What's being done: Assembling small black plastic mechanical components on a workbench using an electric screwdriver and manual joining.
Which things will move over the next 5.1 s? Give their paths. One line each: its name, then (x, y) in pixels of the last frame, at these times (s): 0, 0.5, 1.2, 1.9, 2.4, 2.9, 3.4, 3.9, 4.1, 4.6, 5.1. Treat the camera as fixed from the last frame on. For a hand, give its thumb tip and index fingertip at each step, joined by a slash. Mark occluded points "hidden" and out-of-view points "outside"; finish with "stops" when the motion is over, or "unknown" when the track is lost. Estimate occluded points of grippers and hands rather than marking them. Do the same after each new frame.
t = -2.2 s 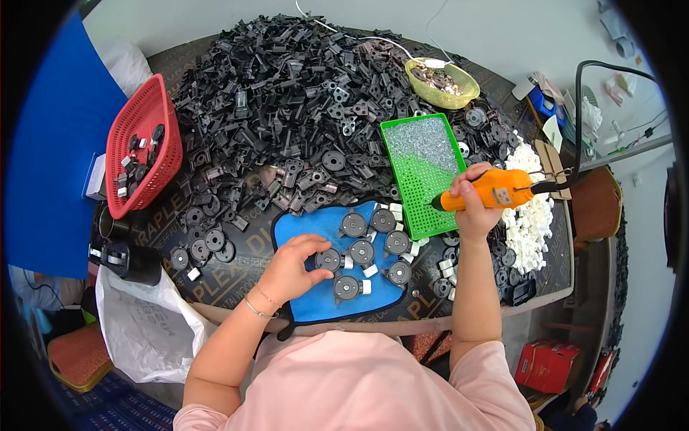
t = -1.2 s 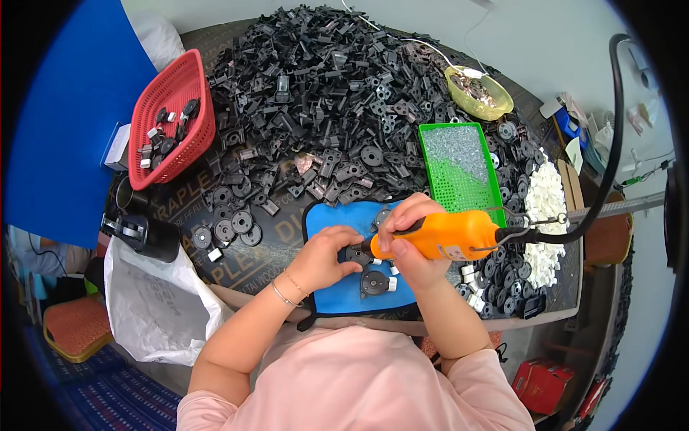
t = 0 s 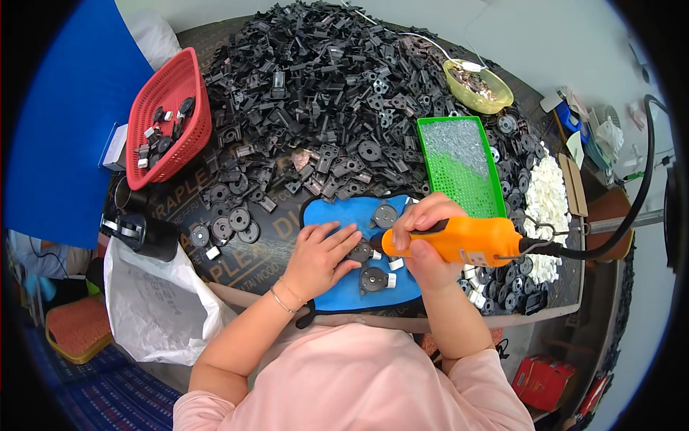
orange electric screwdriver: (458, 241) (472, 245) (444, 238) (500, 236) (525, 203) (524, 201) (471, 250) (447, 251) (448, 252) (429, 257) (535, 240)
left hand: (356, 267)/(360, 235) (358, 256)/(359, 240) (361, 269)/(358, 234) (361, 269)/(356, 237) (358, 270)/(353, 236) (359, 269)/(354, 236) (362, 266)/(358, 235) (361, 266)/(358, 235) (361, 266)/(359, 235) (358, 265)/(358, 236) (367, 277)/(362, 231)
right hand: (403, 244)/(418, 225) (423, 251)/(437, 228) (381, 240)/(393, 222) (463, 238)/(471, 215) (501, 189)/(514, 183) (499, 188)/(511, 181) (438, 251)/(448, 230) (397, 255)/(407, 235) (396, 256)/(409, 237) (366, 262)/(380, 245) (520, 248)/(526, 216)

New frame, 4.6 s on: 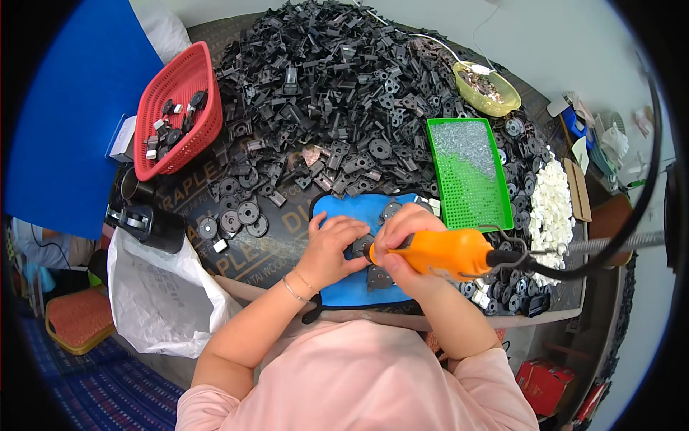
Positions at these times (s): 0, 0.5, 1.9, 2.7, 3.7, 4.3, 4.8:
orange electric screwdriver: (439, 253) (554, 247) (617, 298) stops
bunch of round black assemblies with white caps: (414, 225) (414, 225) (416, 215) (298, 119) (172, 89) stops
pair of round black assemblies with white caps: (372, 265) (372, 265) (388, 266) (374, 275) (172, 124) (167, 127) (167, 127)
left hand: (365, 261)/(367, 233) (374, 273)/(371, 227) (378, 270)/(392, 247) (375, 275)/(394, 253) (180, 122)/(166, 114) (202, 188)/(197, 167) (294, 168)/(275, 122)
right hand: (377, 256)/(391, 240) (527, 246)/(533, 215) (403, 224)/(401, 205) (257, 103)/(253, 97) (341, 292)/(329, 270) (300, 146)/(301, 129) (367, 203)/(363, 175)

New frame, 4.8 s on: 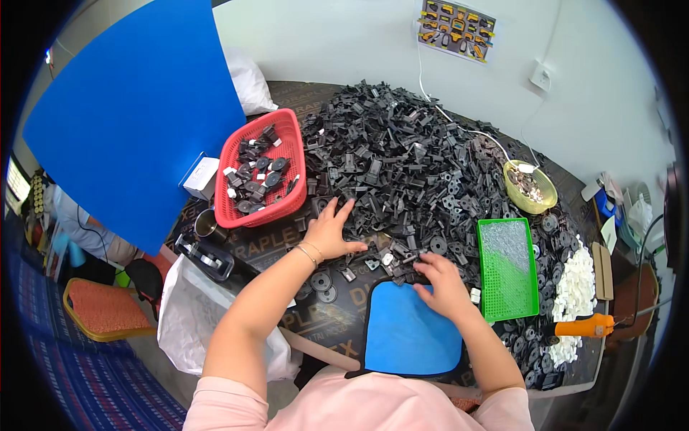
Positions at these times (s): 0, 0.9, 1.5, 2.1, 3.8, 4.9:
black plastic housing: hidden hidden (384, 251) (381, 301) (398, 334) (405, 343)
left hand: (362, 248)/(350, 203) (392, 274)/(393, 260) (373, 257)/(381, 238) (389, 301)/(385, 290) (391, 336)/(397, 321) (397, 348)/(407, 336)
right hand: (419, 286)/(420, 263) (423, 263)/(419, 252) (446, 248)/(447, 240) (415, 272)/(410, 267) (406, 337)/(406, 330) (412, 349)/(413, 330)

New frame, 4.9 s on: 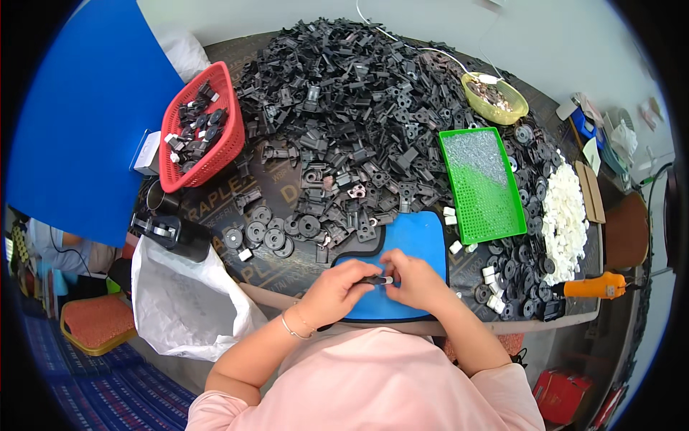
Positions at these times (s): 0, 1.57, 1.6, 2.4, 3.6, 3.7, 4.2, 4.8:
black plastic housing: (372, 280) (398, 286) stops
black plastic housing: hidden (334, 200) (333, 202) (382, 252) (378, 268) (373, 268) (377, 260) (382, 245)
left hand: (369, 287)/(377, 271) (352, 212)/(343, 191) (351, 212)/(341, 193) (355, 233)/(380, 232) (368, 273)/(373, 255) (362, 274)/(367, 257) (362, 267)/(366, 249) (370, 248)/(375, 233)
right hand: (389, 287)/(386, 264) (370, 237)/(381, 224) (372, 237)/(382, 222) (394, 245)/(400, 245) (390, 269)/(392, 261) (413, 255)/(415, 248) (452, 226)/(452, 214) (445, 227)/(449, 225)

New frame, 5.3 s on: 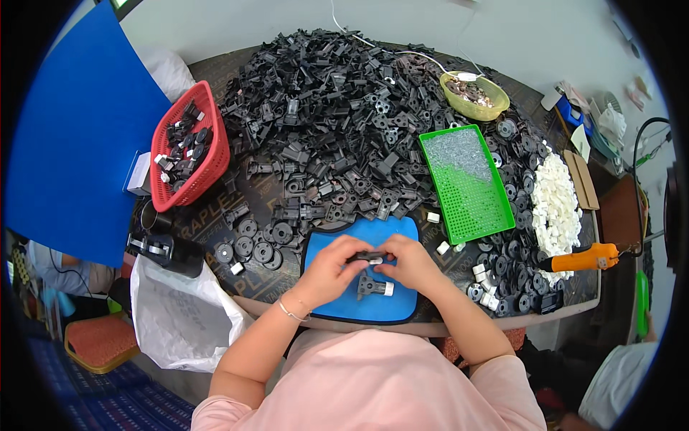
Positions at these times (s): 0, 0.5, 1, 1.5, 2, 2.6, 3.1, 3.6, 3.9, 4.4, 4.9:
black plastic housing: (369, 256) (377, 257) (384, 258) (371, 265) stops
black plastic housing: hidden hidden hidden hidden (298, 212) (308, 243) (346, 261) (345, 261) (353, 266) (351, 247) (386, 242)
small white plastic cap: (376, 261) (379, 266) (382, 271) (385, 277) stops
small white plastic cap: hidden hidden hidden hidden hidden hidden hidden (432, 236) (432, 236) (414, 232) hidden
left hand: (360, 263)/(367, 249) (376, 269)/(386, 256) (373, 264)/(380, 244) (362, 288)/(357, 260) (310, 215)/(299, 205) (315, 241)/(314, 232) (329, 238)/(359, 243) (349, 261)/(359, 248) (353, 270)/(359, 252) (352, 253)/(355, 232) (380, 248)/(386, 229)
right hand: (378, 271)/(378, 255) (378, 269)/(377, 258) (374, 264)/(374, 252) (408, 228)/(413, 223) (433, 226)/(433, 225) (379, 210)/(373, 203) (373, 251)/(377, 242) (367, 259)/(372, 248) (372, 268)/(371, 257) (418, 240)/(418, 232) (389, 258)/(384, 242)

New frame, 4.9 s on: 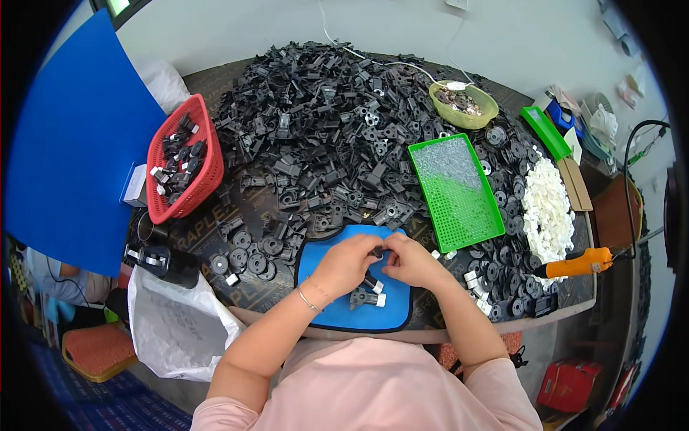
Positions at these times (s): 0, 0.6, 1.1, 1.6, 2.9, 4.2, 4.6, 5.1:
black plastic housing: (369, 280) (369, 280) (369, 280) (362, 267) (377, 272) stops
black plastic housing: (378, 252) (382, 251) (359, 244) stops
black plastic housing: hidden hidden hidden hidden (293, 216) (337, 243) (348, 264) (356, 258)
small white plastic cap: (436, 254) (436, 254) (436, 254) (436, 254) (436, 254) (436, 254) (436, 254) (420, 253)
left hand: (372, 257)/(379, 239) (371, 259)/(385, 238) (347, 277)/(340, 270) (356, 272)/(353, 260) (293, 227)/(297, 214) (332, 260)/(326, 233) (342, 269)/(344, 252) (353, 266)/(354, 249)
right hand: (382, 267)/(377, 252) (379, 262)/(381, 251) (373, 278)/(383, 262) (369, 284)/(376, 263) (344, 218)/(345, 205) (350, 244)/(354, 229) (366, 270)/(365, 256) (423, 259)/(425, 249)

